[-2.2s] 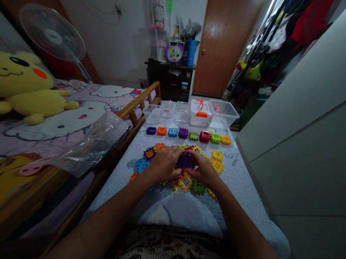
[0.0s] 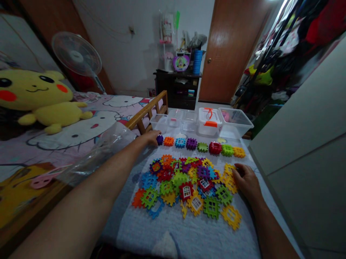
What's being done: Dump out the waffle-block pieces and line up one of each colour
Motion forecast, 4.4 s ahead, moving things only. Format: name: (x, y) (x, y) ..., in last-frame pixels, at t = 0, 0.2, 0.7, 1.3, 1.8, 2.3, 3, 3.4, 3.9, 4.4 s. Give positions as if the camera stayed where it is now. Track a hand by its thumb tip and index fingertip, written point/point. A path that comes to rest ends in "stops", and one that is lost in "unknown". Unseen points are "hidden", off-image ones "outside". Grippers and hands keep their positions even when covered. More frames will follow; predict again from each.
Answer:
bunch of yellow waffle blocks: (229, 181) (229, 181) (229, 181) (229, 181) (229, 181) (229, 181) (229, 181) (228, 180) (230, 180) (240, 173)
left hand: (156, 146)/(162, 137) (156, 146)/(161, 140) (156, 145)/(161, 139) (156, 154)/(153, 150) (163, 158)/(161, 156) (161, 161)/(160, 157) (162, 164)/(160, 157) stops
right hand: (233, 170)/(233, 166) (233, 170)/(233, 166) (234, 170)/(233, 166) (230, 176)/(230, 165) (240, 166)/(236, 169) (236, 166)/(234, 164) (232, 172)/(230, 165) (232, 181)/(235, 182) (232, 183)/(237, 185) (243, 171)/(247, 175)

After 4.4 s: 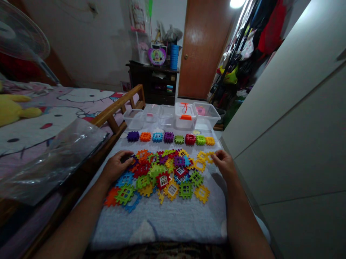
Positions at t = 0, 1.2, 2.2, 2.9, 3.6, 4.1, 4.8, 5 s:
bunch of yellow waffle blocks: (209, 158) (202, 156) (204, 155) (205, 155) (206, 156) (205, 154) (211, 139) (211, 140)
right hand: (211, 155)/(215, 158) (202, 158)/(204, 153) (202, 158)/(205, 150) (203, 158)/(207, 149) (203, 158)/(207, 151) (205, 159)/(207, 153) (211, 145)/(209, 137) (212, 145)/(209, 137)

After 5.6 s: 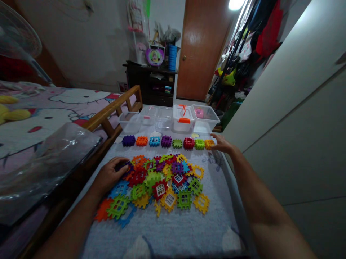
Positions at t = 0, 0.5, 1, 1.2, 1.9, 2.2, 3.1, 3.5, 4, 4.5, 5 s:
yellow waffle block: (182, 158) (182, 158) (181, 160) (185, 161) (197, 160) (194, 159) (198, 158) (197, 160) (198, 158) (197, 159) (203, 157)
right hand: (211, 148)/(209, 137) (183, 168)/(183, 157) (181, 171)/(181, 160) (184, 167)/(186, 166) (200, 158)/(201, 156) (193, 174)/(191, 169) (202, 159)/(205, 159) (201, 163)/(201, 162) (198, 163)/(199, 154) (196, 162)/(198, 153) (201, 160)/(204, 150)

